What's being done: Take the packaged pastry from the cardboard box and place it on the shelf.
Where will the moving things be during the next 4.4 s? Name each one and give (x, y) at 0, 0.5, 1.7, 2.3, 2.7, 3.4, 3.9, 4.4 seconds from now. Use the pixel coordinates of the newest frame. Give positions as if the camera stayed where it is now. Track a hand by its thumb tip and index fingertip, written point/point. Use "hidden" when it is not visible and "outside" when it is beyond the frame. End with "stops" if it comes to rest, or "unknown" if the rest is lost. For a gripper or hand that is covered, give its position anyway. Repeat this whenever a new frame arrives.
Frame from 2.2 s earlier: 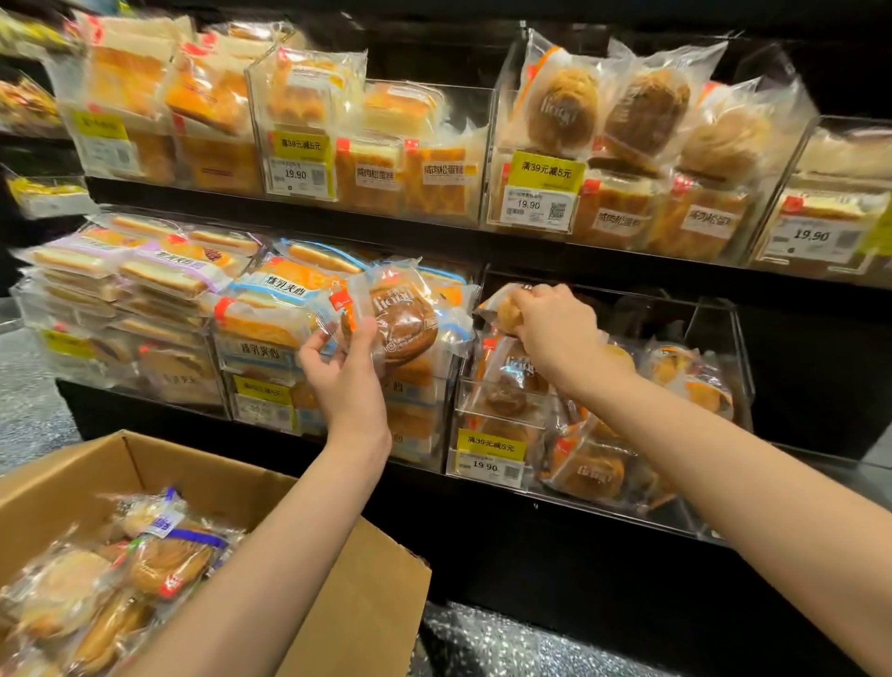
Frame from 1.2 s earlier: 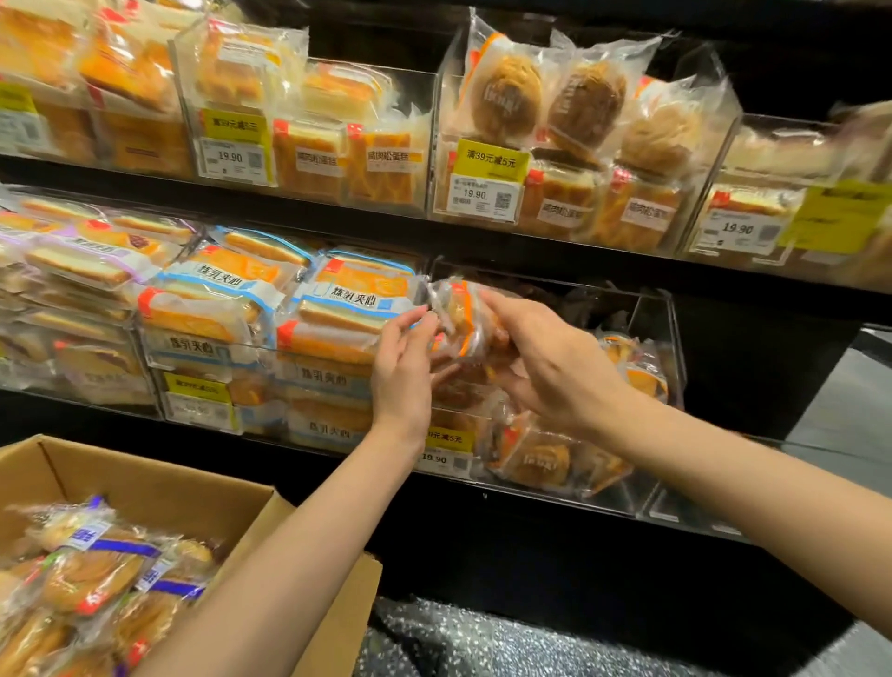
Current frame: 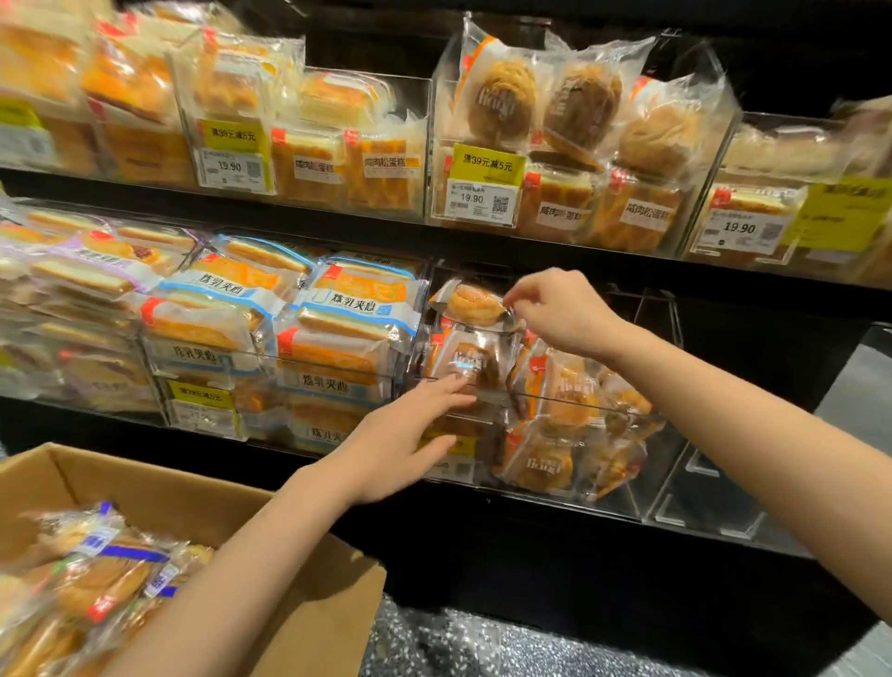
orange-striped wrapped swirl pastry: hidden hidden outside outside outside outside outside (160, 416)
orange-striped wrapped swirl pastry: hidden hidden outside outside outside outside outside (7, 480)
left hand: (459, 435)/(483, 391) (226, 540)/(217, 546) outside outside outside outside outside outside/(30, 480)
right hand: (522, 296)/(502, 302) (213, 442)/(185, 457) outside outside outside outside outside (176, 390)/(120, 409)

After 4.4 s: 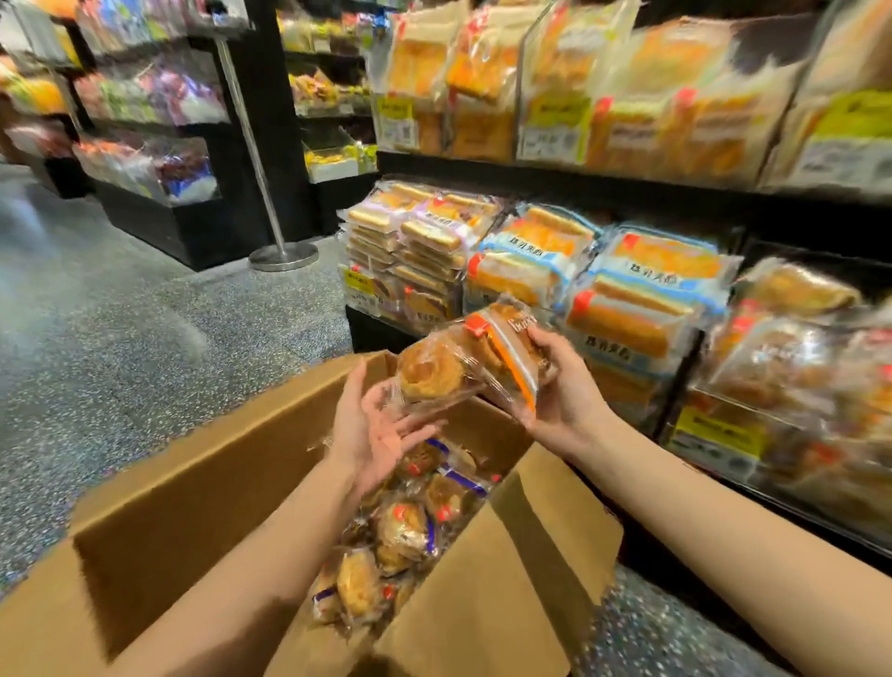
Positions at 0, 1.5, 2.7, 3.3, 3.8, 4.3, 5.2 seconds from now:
orange-striped wrapped swirl pastry: (509, 349) (785, 315) (791, 306) (791, 306) (791, 306) (823, 301) hidden
orange-striped wrapped swirl pastry: (431, 371) (694, 334) (891, 387) outside outside hidden hidden
left hand: (374, 358)/(416, 374) (695, 351)/(663, 351) (861, 398)/(850, 388) outside outside/(865, 288) (818, 305)/(837, 278) (344, 483)/(349, 501)
right hand: (522, 332)/(491, 339) (765, 342)/(783, 271) (860, 451)/(875, 302) outside outside outside/(868, 314) (453, 478)/(459, 455)

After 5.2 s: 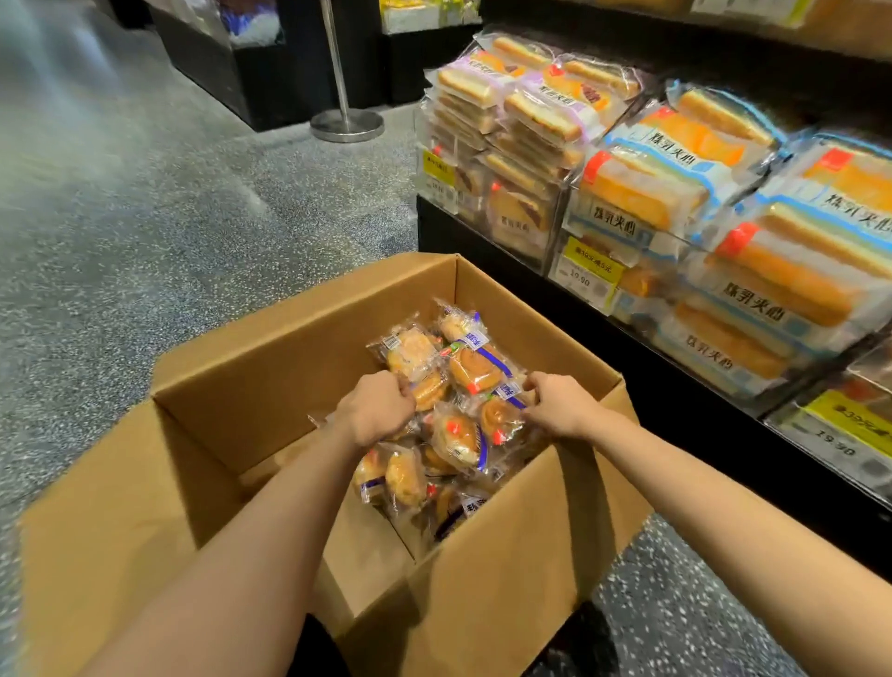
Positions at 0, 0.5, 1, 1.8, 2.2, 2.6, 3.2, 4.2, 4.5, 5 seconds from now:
blue-striped wrapped swirl pastry: (477, 367) (477, 367) (466, 359) (378, 368) (405, 353) (510, 298) outside outside outside outside
blue-striped wrapped swirl pastry: (457, 438) (457, 438) (457, 438) (453, 442) (462, 425) (596, 376) outside outside outside hidden
left hand: (405, 394)/(408, 411) (412, 402)/(416, 419) (457, 324)/(454, 351) (392, 361)/(373, 371) (400, 334)/(400, 346) (487, 281)/(520, 288) outside outside outside unknown
right hand: (514, 407)/(523, 384) (497, 410)/(529, 378) (461, 339)/(494, 322) (448, 438)/(481, 429) (462, 428)/(486, 408) (606, 393)/(628, 352) outside outside outside unknown

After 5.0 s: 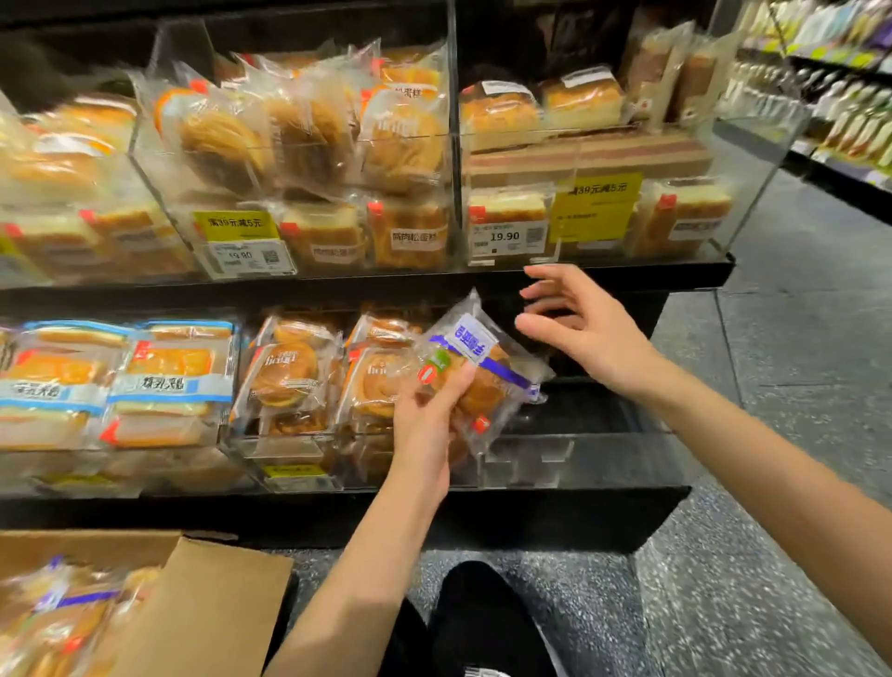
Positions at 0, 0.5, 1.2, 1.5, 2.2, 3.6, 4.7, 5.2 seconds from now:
blue-striped wrapped swirl pastry: (474, 377) (523, 418) (511, 393) (510, 392) (513, 385) stops
blue-striped wrapped swirl pastry: hidden hidden hidden hidden hidden (84, 641) (71, 644) (65, 647)
left hand: (476, 367)/(462, 352) (525, 425)/(485, 324) (470, 378)/(472, 347) (463, 376)/(476, 356) (237, 513)/(249, 499) outside outside outside
right hand: (513, 321)/(517, 273) (528, 395)/(517, 373) (517, 397)/(528, 378) (516, 387)/(544, 355) (266, 467)/(264, 471) (76, 657)/(82, 652) (51, 668)/(78, 606) (48, 671)/(71, 616)

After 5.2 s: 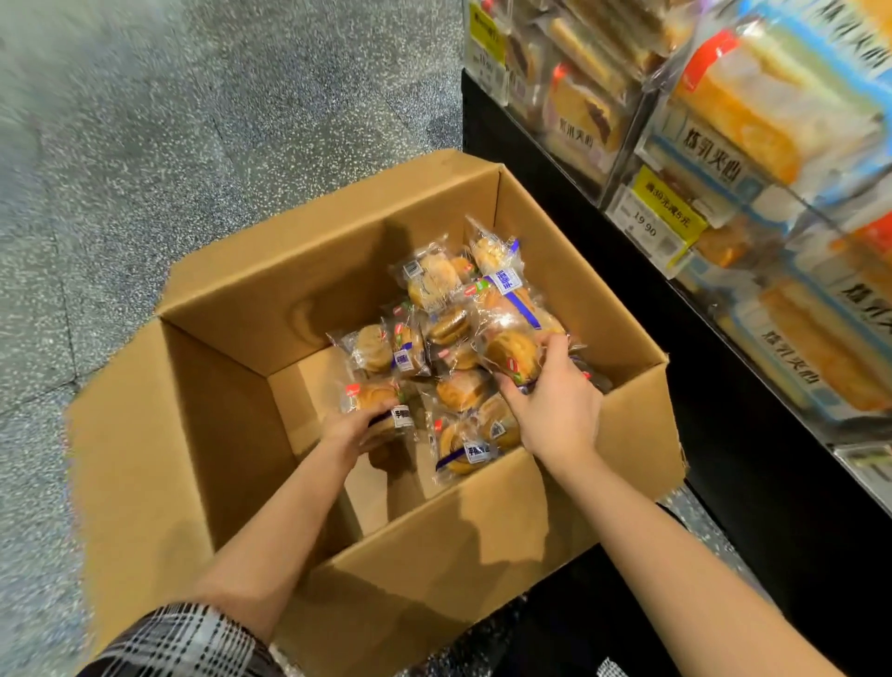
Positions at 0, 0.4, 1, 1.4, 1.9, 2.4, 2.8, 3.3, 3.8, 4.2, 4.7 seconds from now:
blue-striped wrapped swirl pastry: (511, 353) (558, 356) hidden hidden outside outside outside outside outside outside hidden
blue-striped wrapped swirl pastry: (374, 409) (395, 395) hidden hidden hidden hidden hidden hidden outside outside outside
left hand: (394, 403)/(369, 409) (414, 415)/(403, 371) unknown
right hand: (499, 366)/(538, 337) (547, 384)/(565, 361) unknown

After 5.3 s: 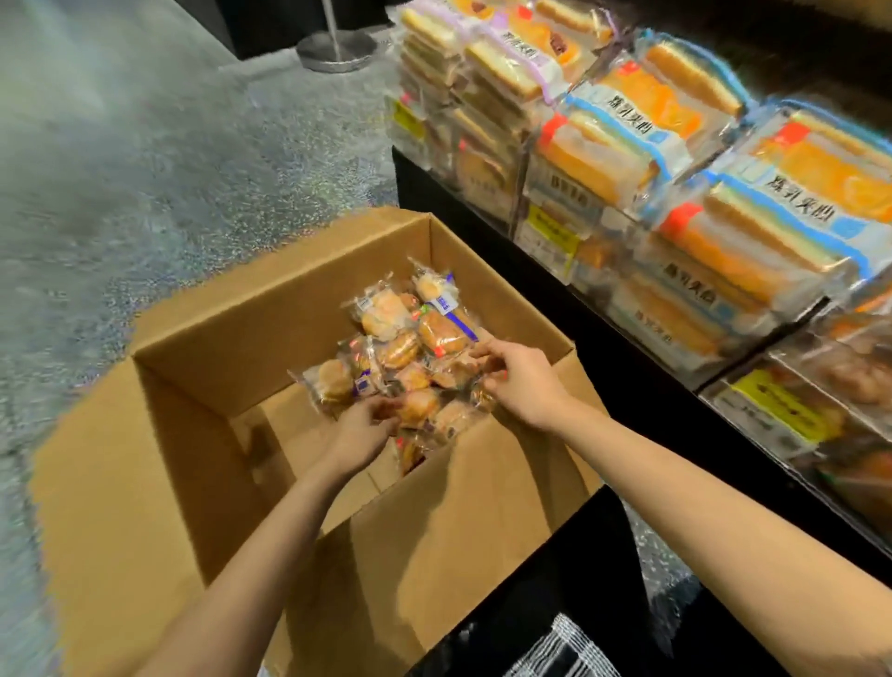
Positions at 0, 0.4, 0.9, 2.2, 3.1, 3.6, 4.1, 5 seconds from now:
blue-striped wrapped swirl pastry: (446, 329) (446, 329) (446, 329) (462, 361) (466, 363) (475, 338) (657, 364) outside
blue-striped wrapped swirl pastry: (383, 311) (383, 311) (383, 311) (382, 313) (366, 350) (389, 372) (550, 356) outside
left hand: (395, 422)/(402, 409) (418, 370)/(410, 369) (438, 346)/(429, 349) (419, 343)/(396, 298) (342, 356)/(344, 339) (337, 367)/(384, 356) (574, 376)/(542, 358) outside
right hand: (483, 381)/(472, 359) (477, 372)/(484, 393) (480, 372)/(486, 390) (467, 370)/(487, 342) (467, 371)/(492, 349) (479, 345)/(509, 336) (687, 418)/(742, 388) unknown

